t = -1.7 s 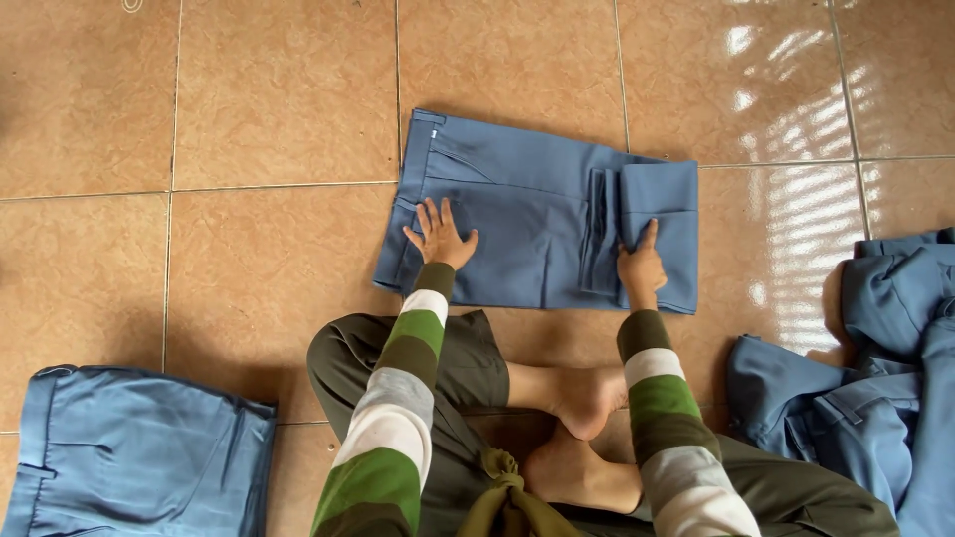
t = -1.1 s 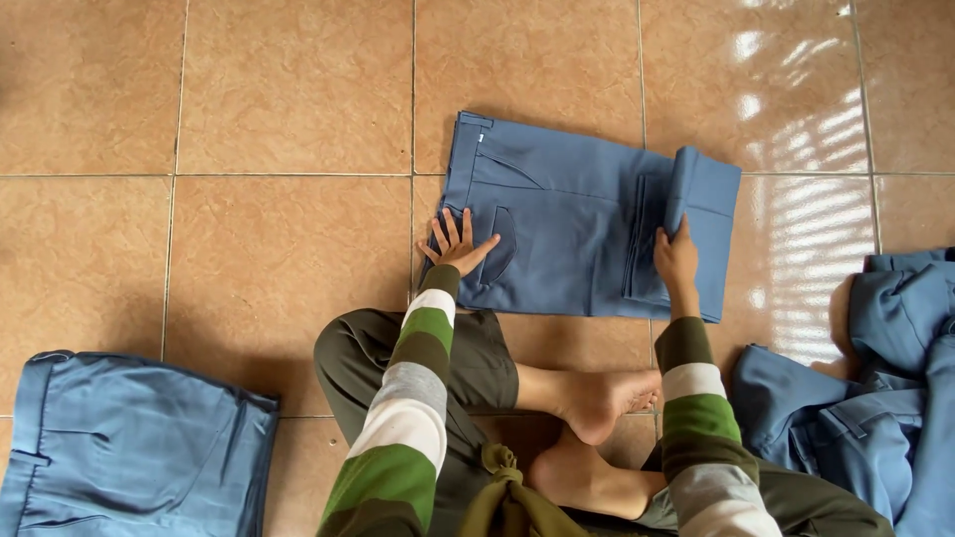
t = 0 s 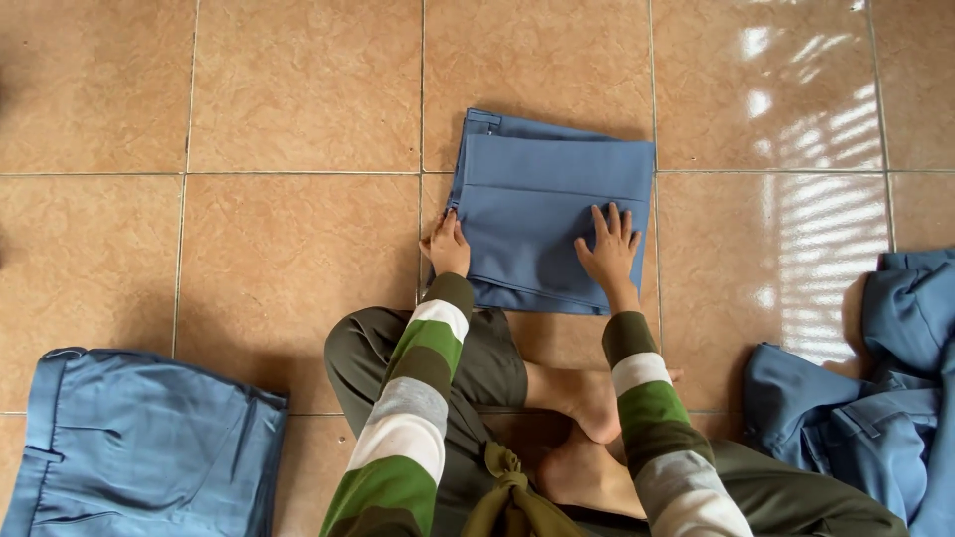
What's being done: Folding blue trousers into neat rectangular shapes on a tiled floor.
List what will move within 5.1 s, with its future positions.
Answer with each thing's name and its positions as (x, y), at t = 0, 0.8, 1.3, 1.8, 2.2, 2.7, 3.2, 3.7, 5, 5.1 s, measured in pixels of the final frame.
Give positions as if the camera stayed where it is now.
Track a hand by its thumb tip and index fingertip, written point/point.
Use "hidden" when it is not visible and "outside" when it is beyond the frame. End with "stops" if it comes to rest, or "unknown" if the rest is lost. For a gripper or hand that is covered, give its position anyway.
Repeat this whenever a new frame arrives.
blue trousers: (551, 213) (572, 193) (567, 189) (567, 189) (567, 189) (567, 189) (567, 189) (565, 195) (592, 203) (592, 203)
left hand: (458, 220)/(455, 208) (537, 227)/(532, 192) (540, 253)/(535, 225) (543, 213)/(521, 176) (541, 227)/(527, 195) (529, 222)/(521, 193) (525, 222)/(519, 196) (532, 228)/(524, 197) (552, 223)/(551, 189) (554, 234)/(549, 200)
right hand: (579, 242)/(593, 207) (571, 238)/(621, 232) (550, 250)/(561, 221) (587, 219)/(614, 192) (560, 220)/(587, 194) (627, 191)/(660, 174) (600, 196)/(629, 179) (609, 216)/(633, 214) (561, 213)/(583, 192) (563, 229)/(582, 208)

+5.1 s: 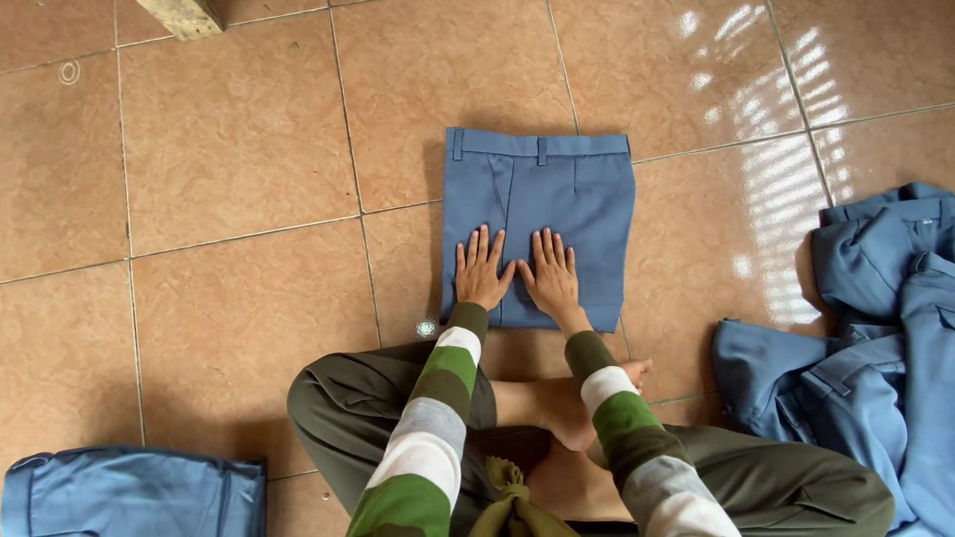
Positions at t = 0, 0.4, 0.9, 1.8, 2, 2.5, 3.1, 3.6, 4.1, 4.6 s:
blue trousers: (537, 228) (537, 228) (537, 228) (537, 241) (539, 240) (479, 228) (238, 360) outside outside outside
left hand: (513, 262)/(502, 229) (492, 256)/(469, 228) (519, 238)/(502, 205) (486, 224)/(464, 225) (484, 225)/(465, 226) (396, 244)/(387, 232) (148, 460)/(143, 449) outside outside outside
right hand: (519, 260)/(535, 233) (604, 264)/(631, 238) (530, 241)/(543, 209) (585, 224)/(596, 232) (600, 219)/(593, 223) (549, 200)/(548, 192) (253, 315)/(277, 287) (108, 506)/(112, 488) outside outside/(180, 525)

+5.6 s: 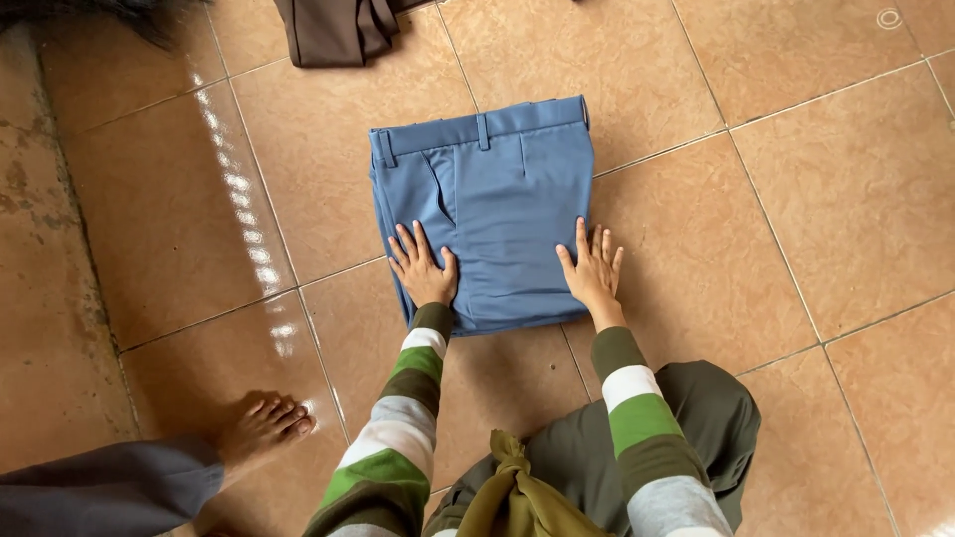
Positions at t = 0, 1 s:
left hand: (449, 251)/(416, 220) (817, 323)/(821, 271)
right hand: (559, 245)/(581, 219) (838, 389)/(886, 390)

